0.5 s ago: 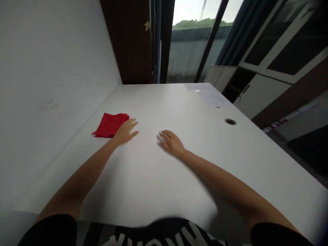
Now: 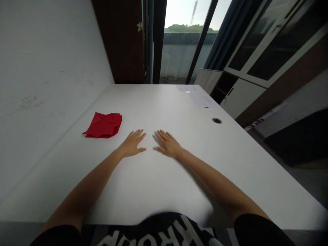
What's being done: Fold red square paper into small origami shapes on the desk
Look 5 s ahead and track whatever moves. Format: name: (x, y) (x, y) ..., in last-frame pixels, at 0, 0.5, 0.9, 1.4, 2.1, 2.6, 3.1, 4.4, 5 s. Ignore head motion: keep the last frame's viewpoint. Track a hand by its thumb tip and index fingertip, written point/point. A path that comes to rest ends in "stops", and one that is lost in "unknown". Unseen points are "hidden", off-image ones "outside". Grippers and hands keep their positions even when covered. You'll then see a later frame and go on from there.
red square paper sheet: (104, 125) (104, 125) (104, 125) (104, 125) (101, 123) (147, 134) (151, 137) (149, 135) (150, 140)
left hand: (145, 148)/(146, 134) (146, 150)/(148, 137) (145, 150)/(148, 136) (136, 139)/(135, 129) (102, 127)/(100, 124) (156, 144)/(156, 140) (138, 145)/(145, 139) (137, 134)/(137, 133) (139, 136)/(136, 133)
right hand: (156, 149)/(155, 134) (155, 151)/(153, 137) (155, 151)/(153, 137) (156, 148)/(153, 137) (157, 147)/(154, 139) (164, 137)/(159, 132) (170, 141)/(163, 140) (163, 136)/(162, 134) (165, 135)/(164, 135)

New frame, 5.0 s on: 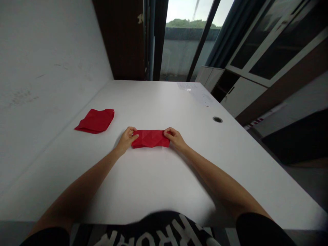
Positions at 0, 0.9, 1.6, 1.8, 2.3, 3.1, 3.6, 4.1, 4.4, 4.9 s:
red square paper sheet: (151, 138) (152, 140) (154, 140) (153, 138) (154, 137) (157, 138) (155, 135) (147, 144) stops
left hand: (139, 135)/(136, 131) (139, 137)/(143, 133) (143, 138)/(149, 139) (144, 138)/(145, 134) (147, 142)/(144, 135) (147, 144)/(151, 142) (144, 139)/(146, 134) (137, 142)/(147, 139) (141, 141)/(145, 138) (141, 140)/(145, 132)
right hand: (165, 134)/(165, 134) (163, 134)/(163, 128) (161, 136)/(163, 125) (162, 134)/(164, 124) (164, 133)/(167, 122) (165, 131)/(167, 124) (161, 135)/(159, 132) (156, 150)/(151, 149) stops

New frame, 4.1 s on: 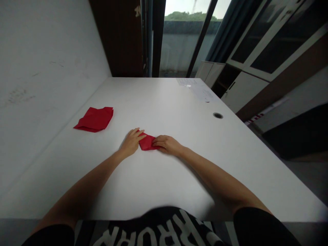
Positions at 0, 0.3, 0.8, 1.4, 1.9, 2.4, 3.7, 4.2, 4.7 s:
red square paper sheet: (147, 141) (147, 140) (145, 141) (145, 143) (145, 140) (150, 139) (153, 144) (151, 144) (153, 142)
left hand: (138, 140)/(147, 136) (141, 139)/(146, 136) (142, 138)/(145, 130) (140, 133)/(139, 126) (145, 134)/(147, 135) (149, 141)/(151, 139) unknown
right hand: (156, 148)/(152, 147) (156, 147)/(153, 146) (155, 149)/(152, 149) (153, 144)/(154, 146) (153, 142)/(155, 145) (155, 139)/(155, 141) (155, 141)/(155, 141) (155, 142)/(156, 143) (161, 138)/(160, 136)

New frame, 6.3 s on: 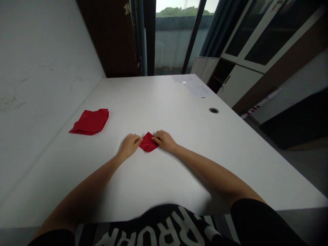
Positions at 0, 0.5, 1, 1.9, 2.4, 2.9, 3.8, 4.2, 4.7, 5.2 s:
left hand: (142, 140)/(142, 142) (145, 144)/(144, 139) (143, 142)/(143, 141) (142, 136)/(142, 136) (144, 138)/(142, 141) (138, 132)/(137, 135) (140, 142)/(144, 137) (143, 142)/(145, 140) (145, 141)/(144, 144) (146, 144)/(150, 142)

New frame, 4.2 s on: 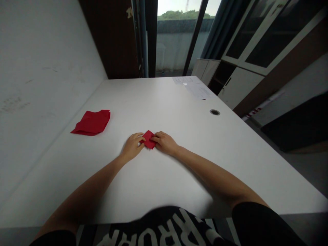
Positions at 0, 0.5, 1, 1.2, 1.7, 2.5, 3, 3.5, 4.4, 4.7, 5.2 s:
left hand: (144, 144)/(146, 142) (146, 142)/(145, 145) (147, 145)/(151, 143) (148, 147)/(154, 141) (146, 143)/(153, 135) (145, 141)/(149, 136) (144, 136)/(147, 131) (145, 138)/(148, 129) (145, 139)/(148, 134) (144, 139)/(146, 136) (144, 143)/(147, 139)
right hand: (155, 143)/(150, 141) (154, 138)/(156, 142) (156, 138)/(156, 137) (156, 138)/(157, 137) (155, 139)/(159, 137) (152, 138)/(153, 133) (152, 140)/(152, 134) (154, 138)/(154, 133) (154, 139)/(152, 137) stops

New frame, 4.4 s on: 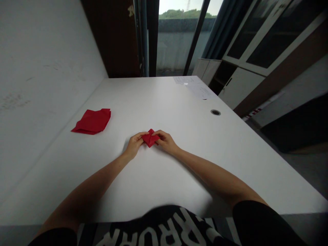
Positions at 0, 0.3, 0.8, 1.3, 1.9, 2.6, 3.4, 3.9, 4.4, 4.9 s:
left hand: (146, 139)/(148, 134) (145, 138)/(147, 135) (145, 142)/(148, 139) (146, 141)/(147, 141) (146, 140)/(148, 137) (147, 141)/(148, 140) (146, 136)/(147, 135) (146, 137)/(148, 133) (147, 138)/(149, 139) (146, 137)/(146, 139)

